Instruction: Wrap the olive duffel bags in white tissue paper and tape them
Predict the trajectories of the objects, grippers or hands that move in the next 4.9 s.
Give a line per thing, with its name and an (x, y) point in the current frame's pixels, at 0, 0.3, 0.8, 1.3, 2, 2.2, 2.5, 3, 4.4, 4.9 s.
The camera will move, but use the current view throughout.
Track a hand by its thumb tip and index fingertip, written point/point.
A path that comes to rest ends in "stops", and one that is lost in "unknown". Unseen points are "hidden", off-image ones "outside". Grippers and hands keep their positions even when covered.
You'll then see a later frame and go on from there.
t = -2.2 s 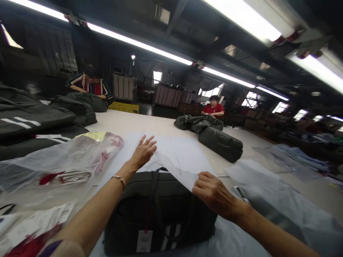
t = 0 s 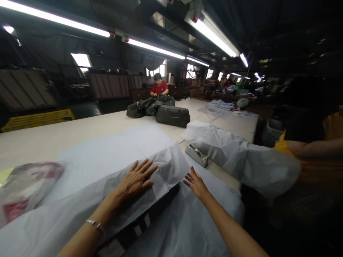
white tissue paper sheet: (131, 196) (132, 198) (136, 221) (139, 245) outside outside outside outside outside outside
right hand: (191, 166)/(189, 169) (188, 163)/(191, 164) (202, 171)/(206, 174) outside outside outside outside outside outside outside/(214, 251)

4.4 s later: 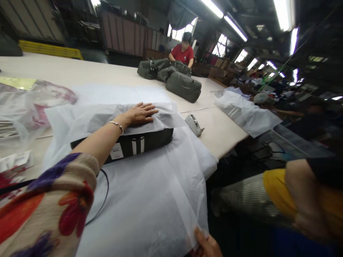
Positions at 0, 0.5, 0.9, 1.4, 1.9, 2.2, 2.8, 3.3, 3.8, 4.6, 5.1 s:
white tissue paper sheet: (142, 175) (135, 159) (132, 136) (129, 122) (129, 143) (134, 146) (134, 147) (131, 140) (109, 134) (120, 127) (122, 128)
left hand: (152, 117)/(157, 109) (150, 119)/(157, 111) (150, 123)/(156, 118) (127, 95)/(136, 98) (80, 217)/(81, 182) (80, 196)/(84, 168) outside (92, 196)/(101, 179) outside (100, 99)/(99, 100) (92, 89)/(87, 93)
right hand: (194, 224)/(191, 226) (182, 158)/(185, 157) (157, 90)/(159, 94) (148, 90)/(149, 93) (150, 96)/(152, 97) (151, 97)/(151, 98) (151, 98)/(151, 98) (149, 97)/(150, 97) (149, 95)/(151, 97) stops

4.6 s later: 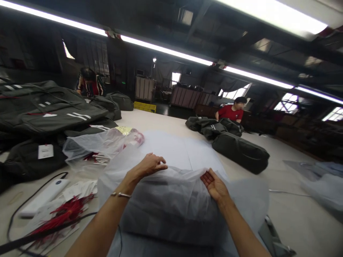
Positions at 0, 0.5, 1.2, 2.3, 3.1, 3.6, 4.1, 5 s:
white tissue paper sheet: (171, 200) (171, 197) (165, 189) (180, 197) (193, 192) (194, 194) (191, 195) (195, 193)
left hand: (167, 167)/(165, 165) (163, 153)/(158, 154) (196, 217)/(199, 195) (201, 185)/(200, 175) stops
right hand: (207, 169)/(209, 169) (209, 170)/(207, 168) (207, 171)/(208, 169) (257, 216)/(265, 215) unknown

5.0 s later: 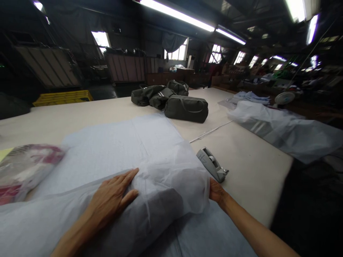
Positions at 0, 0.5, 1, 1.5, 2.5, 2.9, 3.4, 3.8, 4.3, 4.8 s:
white tissue paper sheet: (131, 203) (132, 205) (130, 208) (119, 215) (104, 226) (106, 229) (94, 232) (88, 234) (99, 225) (108, 221)
left hand: (136, 188)/(136, 171) (136, 188)/(136, 170) (136, 188)/(136, 170) (136, 190)/(137, 172) (136, 187)/(131, 164) (134, 189)/(131, 162) (135, 189)/(138, 168) (143, 218)/(138, 210) (151, 196)/(144, 174) (146, 187)/(143, 174)

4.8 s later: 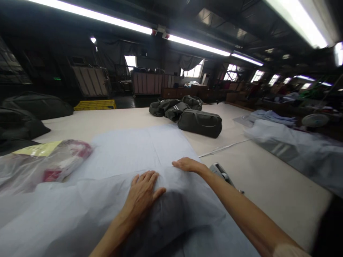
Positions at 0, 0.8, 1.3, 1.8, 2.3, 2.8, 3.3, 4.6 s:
white tissue paper sheet: (129, 211) (152, 201) (154, 199) (138, 202) (133, 189) (132, 188) (131, 188) (88, 254)
piece of clear tape: hidden hidden (248, 198) (209, 160) (153, 167) (153, 174) (154, 173) hidden
right hand: (175, 159)/(178, 162) (235, 182)/(235, 186) (246, 193)/(252, 201) (211, 163)/(214, 166) (155, 170)/(155, 167) (156, 176)/(150, 174) (154, 170)/(145, 174) (151, 187)/(146, 172)

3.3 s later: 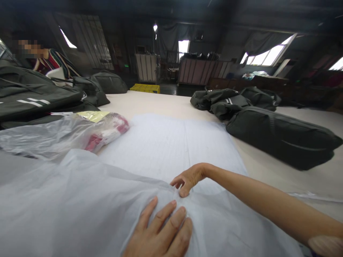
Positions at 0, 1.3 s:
white tissue paper sheet: (139, 214) outside
right hand: (182, 195)/(167, 182) (171, 229)/(169, 191)

